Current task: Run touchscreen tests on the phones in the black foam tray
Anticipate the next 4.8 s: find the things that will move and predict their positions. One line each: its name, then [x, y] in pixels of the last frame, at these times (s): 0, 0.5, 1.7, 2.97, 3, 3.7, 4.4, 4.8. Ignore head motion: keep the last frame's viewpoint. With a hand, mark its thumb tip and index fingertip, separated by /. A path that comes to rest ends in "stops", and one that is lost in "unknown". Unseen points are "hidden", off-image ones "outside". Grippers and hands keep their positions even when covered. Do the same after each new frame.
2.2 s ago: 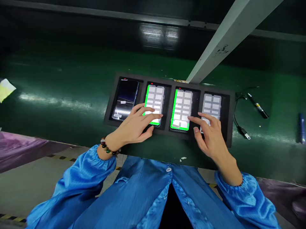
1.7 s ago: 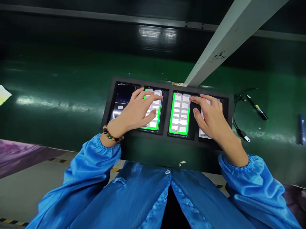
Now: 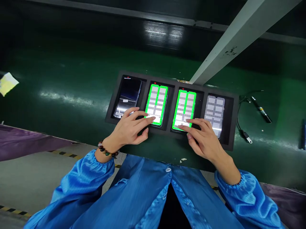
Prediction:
left hand: [145, 129]/[156, 121] [144, 134]/[154, 127] [144, 119]/[150, 110] [149, 109]/[153, 101] [148, 108]/[152, 100] [149, 101]/[153, 94] [169, 107]/[176, 100] [165, 103]/[170, 98]
right hand: [189, 135]/[177, 127] [191, 129]/[182, 117] [183, 124]/[174, 114] [183, 113]/[176, 103] [183, 113]/[175, 103] [183, 106]/[176, 96] [221, 108]/[215, 98] [212, 121]/[205, 110]

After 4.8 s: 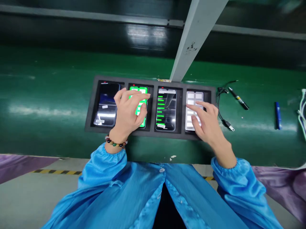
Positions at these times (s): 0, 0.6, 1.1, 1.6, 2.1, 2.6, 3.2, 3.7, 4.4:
right hand: [193, 116]/[186, 106] [202, 142]/[195, 130] [210, 132]/[205, 120] [205, 103]/[201, 92] [210, 132]/[202, 121] [201, 139]/[192, 128] [207, 118]/[203, 105] [192, 102]/[187, 89] [201, 108]/[196, 98]

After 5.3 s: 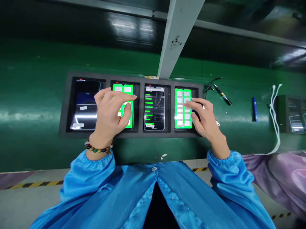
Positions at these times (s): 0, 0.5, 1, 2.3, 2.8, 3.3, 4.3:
left hand: [129, 105]/[135, 100] [129, 105]/[136, 100] [129, 105]/[137, 101] [129, 105]/[137, 101] [128, 104]/[134, 102] [119, 108]/[121, 99] [111, 106]/[113, 95]
right hand: [191, 114]/[184, 103] [189, 130]/[179, 120] [188, 126]/[180, 114] [193, 113]/[186, 102] [183, 104]/[177, 92] [169, 115]/[161, 102] [199, 113]/[193, 103]

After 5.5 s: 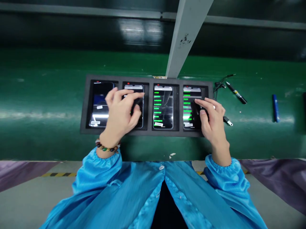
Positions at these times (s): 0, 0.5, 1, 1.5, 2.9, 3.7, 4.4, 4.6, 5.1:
left hand: [138, 106]/[145, 96] [128, 106]/[133, 99] [150, 113]/[160, 104] [151, 110]/[161, 101] [119, 119]/[131, 116] [118, 112]/[125, 105] [129, 94]/[130, 88] [133, 91]/[130, 86] [136, 95]/[131, 87]
right hand: [202, 111]/[196, 101] [204, 112]/[194, 105] [202, 111]/[196, 101] [204, 113]/[194, 107] [195, 114]/[188, 105] [200, 112]/[191, 106] [203, 93]/[200, 86] [199, 92]/[198, 88] [200, 90]/[197, 87]

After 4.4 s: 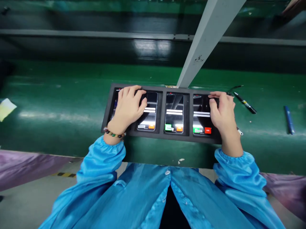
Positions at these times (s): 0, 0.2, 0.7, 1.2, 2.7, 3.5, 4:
left hand: [146, 101]/[146, 96] [148, 98]/[146, 94] [151, 101]/[147, 95] [154, 94]/[145, 93] [119, 102]/[122, 103] [145, 121]/[146, 117] [140, 132]/[142, 128]
right hand: [212, 101]/[209, 96] [209, 101]/[208, 98] [209, 99]/[206, 97] [208, 99]/[206, 99] [186, 93]/[183, 95] [216, 133]/[205, 125] [186, 135]/[176, 127]

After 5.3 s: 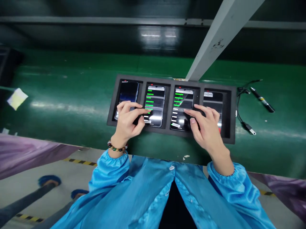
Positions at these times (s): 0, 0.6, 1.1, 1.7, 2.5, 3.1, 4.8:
left hand: [142, 117]/[149, 113] [142, 113]/[147, 108] [166, 99]/[161, 83] [162, 99]/[164, 84] [156, 98]/[153, 83] [146, 110]/[148, 104] [141, 117]/[150, 112]
right hand: [193, 119]/[184, 112] [238, 114]/[232, 105] [228, 107]/[224, 103] [232, 109]/[228, 108] [191, 107]/[191, 101] [234, 123]/[228, 114] [231, 119]/[227, 108]

